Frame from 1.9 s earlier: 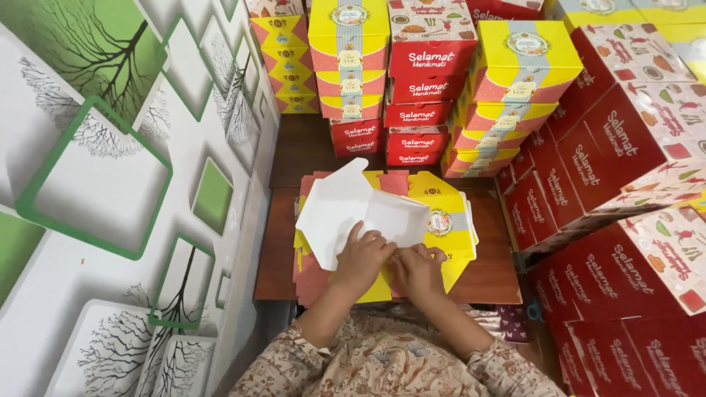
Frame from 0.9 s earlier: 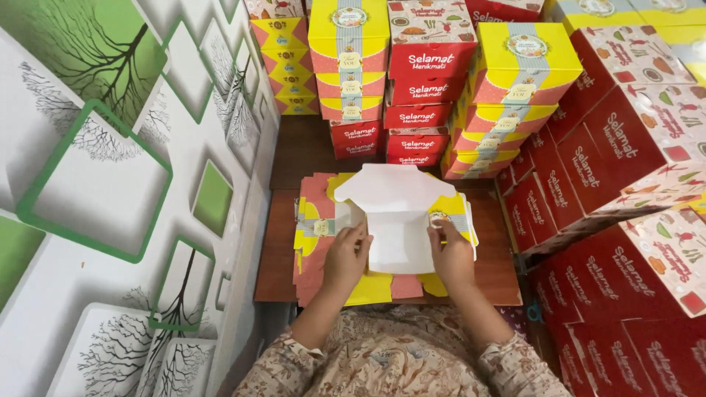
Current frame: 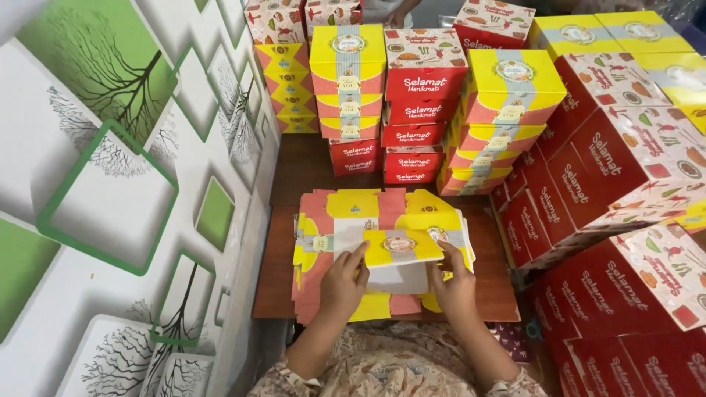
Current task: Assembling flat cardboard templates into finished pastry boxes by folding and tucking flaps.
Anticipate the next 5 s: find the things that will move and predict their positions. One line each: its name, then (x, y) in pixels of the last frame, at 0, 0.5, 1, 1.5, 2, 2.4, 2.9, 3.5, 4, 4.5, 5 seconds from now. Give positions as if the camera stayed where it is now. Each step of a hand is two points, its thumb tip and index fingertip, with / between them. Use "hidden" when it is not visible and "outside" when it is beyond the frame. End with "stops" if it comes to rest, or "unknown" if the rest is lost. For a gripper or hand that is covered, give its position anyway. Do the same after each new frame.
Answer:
yellow pastry box with lid: (399, 256) (397, 258) (396, 257) (396, 256) (399, 256) (397, 257) (397, 258) (398, 254) (397, 254) (398, 254) (413, 192)
left hand: (363, 267)/(367, 243) (373, 282)/(364, 248) (368, 276)/(365, 244) (355, 264)/(354, 235) (368, 277)/(366, 241) (373, 283)/(366, 246) (378, 289)/(365, 251) (376, 282)/(377, 264) (374, 284)/(376, 267) (374, 286)/(377, 266) (353, 264)/(353, 253)
right hand: (431, 263)/(439, 243) (425, 283)/(430, 251) (427, 282)/(427, 247) (429, 282)/(427, 248) (428, 280)/(430, 247) (422, 286)/(429, 249) (418, 290)/(429, 251) (421, 281)/(426, 265) (428, 280)/(430, 277) (429, 283)/(429, 280) (439, 216)/(437, 214)

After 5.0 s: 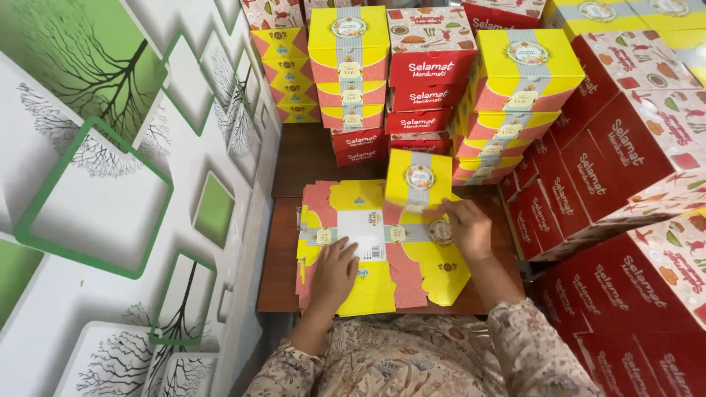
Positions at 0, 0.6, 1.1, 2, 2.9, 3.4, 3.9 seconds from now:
yellow pastry box with lid: (418, 182) (413, 158) (417, 146) (420, 137) (412, 167) (412, 157) (417, 156)
right hand: (446, 207)/(444, 205) (441, 176)/(438, 171) (451, 169)/(447, 164) (450, 160)/(450, 157) (438, 183)/(440, 178) (418, 186)/(422, 177) (404, 192)/(408, 179)

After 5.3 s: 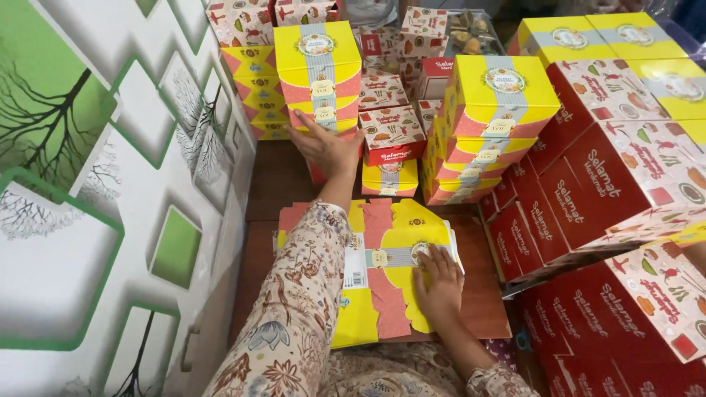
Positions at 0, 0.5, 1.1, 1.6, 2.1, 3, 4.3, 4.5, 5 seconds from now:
stack of yellow pastry boxes: (320, 81) (319, 77) (392, 65) (413, 74) (412, 81) (412, 81) (408, 89) (405, 89) (417, 100)
red Selamat box: (392, 136) (392, 136) (392, 136) (392, 136) (403, 148) (402, 168) stops
left hand: (358, 132)/(295, 112) (355, 124)/(294, 109) (415, 123)/(356, 98) (412, 139)/(377, 107) (383, 171)/(384, 147) (388, 173)/(386, 170) (396, 73)/(399, 67) (389, 75)/(390, 74) (365, 112)/(345, 90)

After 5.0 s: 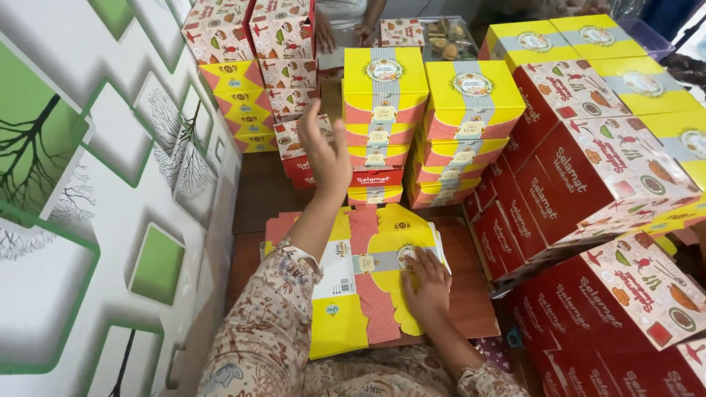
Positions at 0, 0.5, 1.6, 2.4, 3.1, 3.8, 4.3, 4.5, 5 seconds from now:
short stack of red Selamat boxes: (296, 154) (296, 154) (322, 153) stops
yellow and pink cardboard box template: (355, 270) (355, 270) (355, 270) (355, 270) (326, 302) (296, 349) (319, 339) (322, 331) (337, 299)
left hand: (337, 121)/(318, 100) (361, 160)/(356, 158) (301, 152)/(301, 157) (317, 273)/(292, 252) (308, 287)/(285, 264) (279, 281)/(274, 254) (284, 270)/(274, 256) (295, 259)/(292, 248) (353, 288)/(335, 247)
right hand: (405, 274)/(406, 257) (406, 274)/(407, 259) (406, 273)/(407, 257) (406, 272)/(417, 253) (419, 275)/(442, 254) (459, 259)/(458, 245) (450, 255)/(420, 251) (431, 261)/(413, 262) (351, 287)/(353, 264)

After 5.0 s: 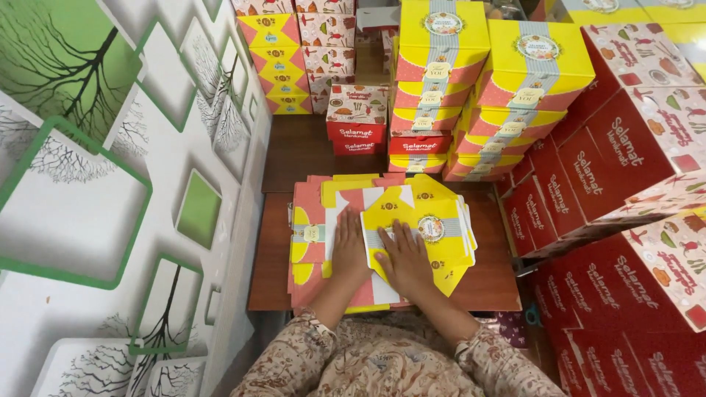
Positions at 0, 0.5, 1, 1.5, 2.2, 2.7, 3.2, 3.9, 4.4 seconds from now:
yellow and pink cardboard box template: (386, 243) (384, 242) (383, 245) (387, 239) (383, 227) stops
left hand: (377, 253)/(362, 212) (361, 266)/(356, 213) (352, 232)/(337, 208) (321, 267)/(321, 234) (337, 257)/(324, 253) (337, 279)/(330, 237) (347, 245)/(330, 215) (351, 216)/(345, 207) (353, 226)/(307, 189)
right hand: (377, 252)/(379, 230) (376, 241)/(384, 217) (421, 255)/(440, 232) (456, 274)/(440, 257) (422, 247)/(426, 243) (403, 257)/(397, 237) (394, 252)/(397, 237) (385, 250)/(401, 225) (376, 241)/(376, 218)

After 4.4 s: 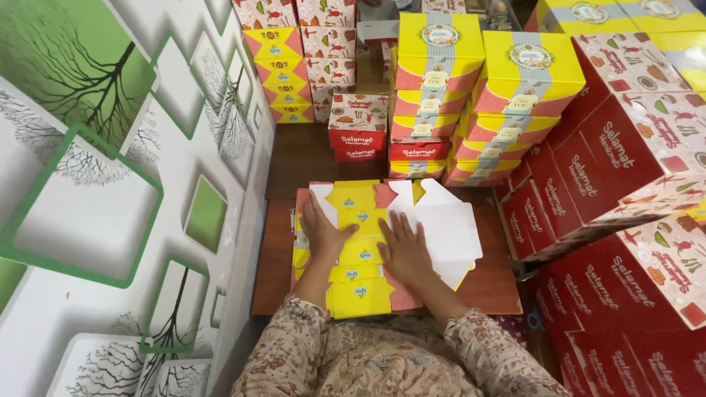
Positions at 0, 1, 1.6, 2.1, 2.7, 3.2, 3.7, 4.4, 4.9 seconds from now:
yellow and pink cardboard box template: (386, 227) (381, 233) (393, 236) (400, 225) (395, 229) (394, 230) (395, 227) (404, 223) (404, 227)
left hand: (357, 228)/(311, 192) (345, 228)/(336, 221) (363, 255)/(354, 248) (386, 266)/(380, 240) (348, 263)/(335, 242) (366, 275)/(365, 276) (368, 263)/(367, 264) (375, 264)/(386, 244) (379, 267)/(381, 265)
right hand: (379, 243)/(379, 221) (385, 232)/(390, 218) (430, 258)/(428, 260) (406, 263)/(400, 259) (390, 271)/(396, 267) (391, 261)/(397, 268) (394, 260)/(389, 252) (410, 256)/(405, 236) (407, 261)/(403, 257)

